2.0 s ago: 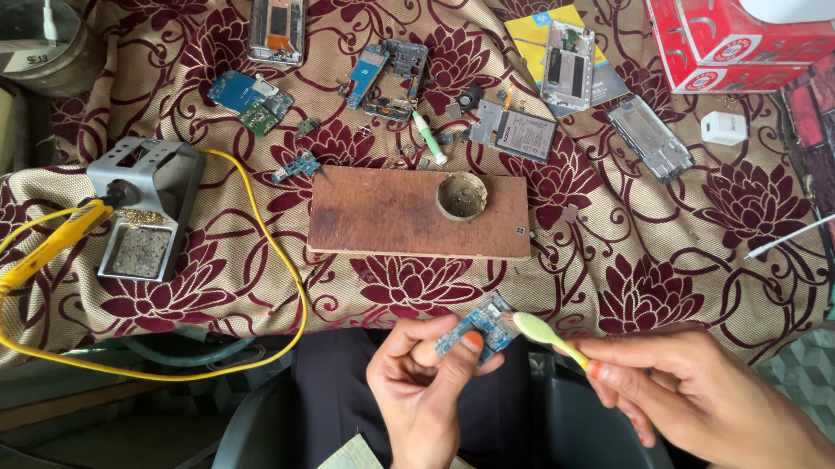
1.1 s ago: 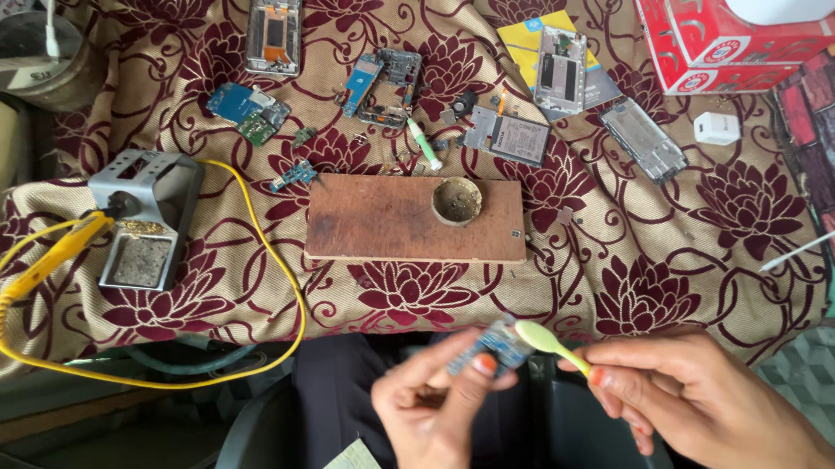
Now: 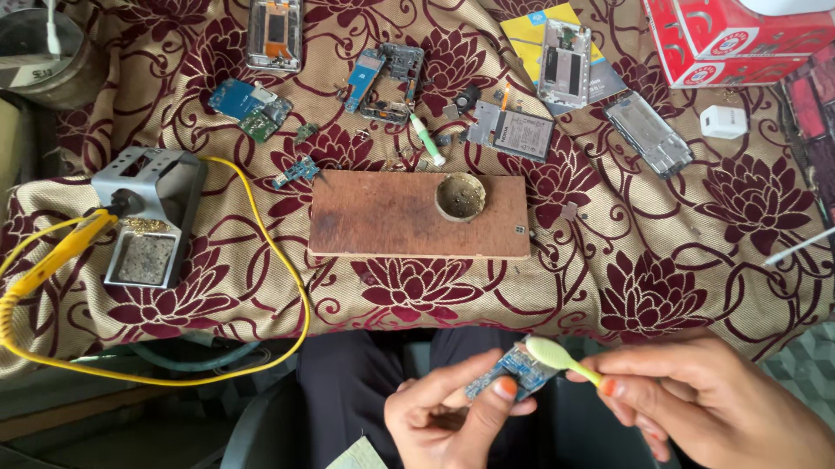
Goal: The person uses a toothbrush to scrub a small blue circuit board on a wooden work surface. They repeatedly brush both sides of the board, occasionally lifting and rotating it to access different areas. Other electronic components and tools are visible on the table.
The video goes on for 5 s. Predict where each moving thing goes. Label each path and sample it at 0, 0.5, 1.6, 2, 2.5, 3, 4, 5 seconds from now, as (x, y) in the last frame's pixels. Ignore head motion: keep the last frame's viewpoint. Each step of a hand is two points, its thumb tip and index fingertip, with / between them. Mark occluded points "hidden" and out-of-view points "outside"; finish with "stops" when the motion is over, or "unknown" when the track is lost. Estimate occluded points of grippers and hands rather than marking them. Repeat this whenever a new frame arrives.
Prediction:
small blue circuit board: (518, 371) (489, 354) (483, 321) (501, 334) (512, 339) (294, 325) (266, 328) (230, 340)
green and yellow toothbrush: (594, 378) (593, 379) (576, 383) (579, 378) (566, 383) (509, 356) (512, 368) (522, 356)
left hand: (496, 378)/(495, 353) (473, 364)/(470, 337) (475, 346)/(463, 308) (488, 356)/(480, 317) (500, 363)/(487, 324) (285, 347)/(264, 321) (252, 347)/(236, 327) (219, 355)/(206, 341)
right hand: (621, 394)/(593, 384) (626, 393)/(599, 389) (590, 394)/(581, 385) (597, 394)/(587, 381) (585, 399)/(581, 395) (500, 364)/(488, 355) (484, 357)/(482, 346) (507, 353)/(496, 337)

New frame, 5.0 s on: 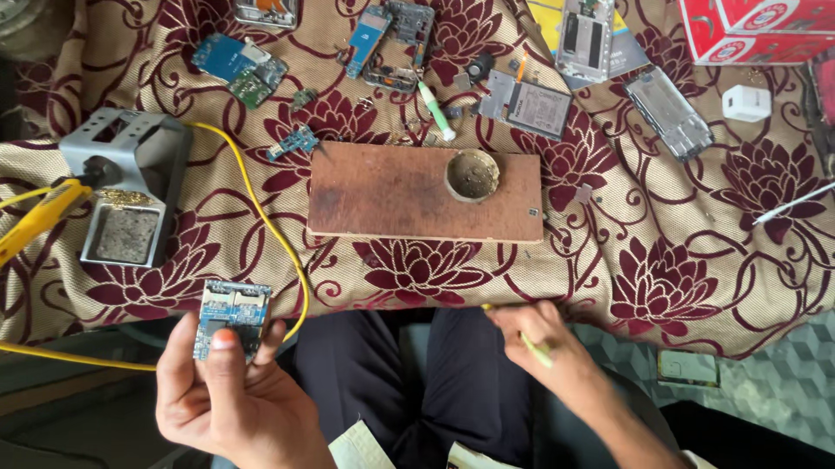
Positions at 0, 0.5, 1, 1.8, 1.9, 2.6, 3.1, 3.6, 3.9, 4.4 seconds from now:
small blue circuit board: (232, 318) (226, 318) (229, 320) (235, 315) (239, 310) (494, 283) (548, 264) (515, 271) (527, 281) (522, 275)
green and yellow toothbrush: (528, 344) (533, 348) (537, 345) (547, 354) (544, 359) (629, 332) (620, 318) (610, 328) (619, 339) (608, 336)
left hand: (220, 335)/(206, 318) (212, 336)/(197, 320) (211, 335)/(195, 322) (227, 326)/(209, 313) (229, 325)/(209, 311) (475, 295)/(475, 265) (528, 287)/(530, 252) (507, 300)/(498, 261) (506, 304)/(503, 265) (506, 294)/(500, 258)
right hand: (513, 340)/(503, 323) (520, 352)/(508, 344) (523, 356)/(511, 343) (533, 365)/(518, 352) (525, 363)/(514, 360) (620, 351)/(608, 342) (652, 360)/(628, 322) (625, 351)/(587, 307) (642, 367)/(606, 324) (644, 362)/(619, 328)

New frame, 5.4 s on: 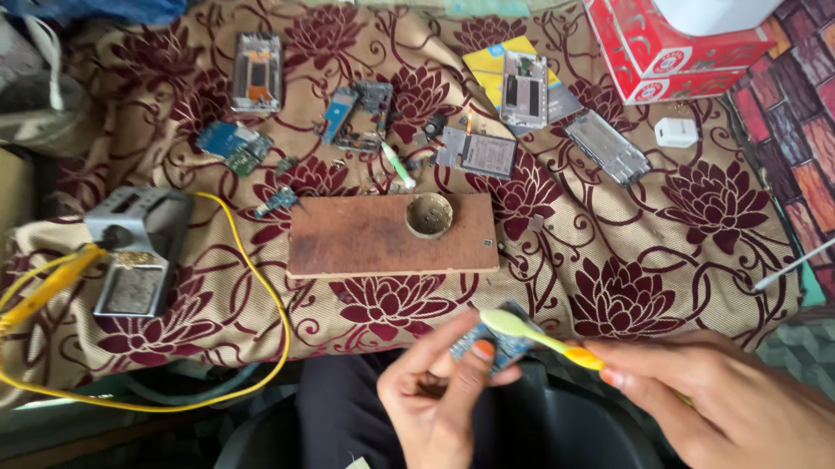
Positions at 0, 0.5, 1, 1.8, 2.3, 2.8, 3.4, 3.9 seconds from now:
small blue circuit board: (497, 337) (456, 323) (472, 325) (463, 327) (469, 328) (493, 334) (487, 334) (504, 344)
green and yellow toothbrush: (582, 356) (552, 358) (579, 353) (554, 344) (554, 338) (570, 338) (565, 349) (552, 366)
left hand: (482, 348)/(467, 305) (447, 348)/(439, 314) (461, 345)/(460, 316) (454, 351)/(448, 319) (454, 351)/(450, 319) (485, 357)/(479, 325) (471, 355)/(465, 328) (484, 356)/(483, 331)
right hand: (629, 383)/(602, 352) (590, 379)/(554, 345) (612, 382)/(579, 343) (575, 375)/(559, 324) (581, 359)/(570, 325) (597, 362)/(577, 330) (595, 374)/(573, 351) (571, 379)/(544, 343)

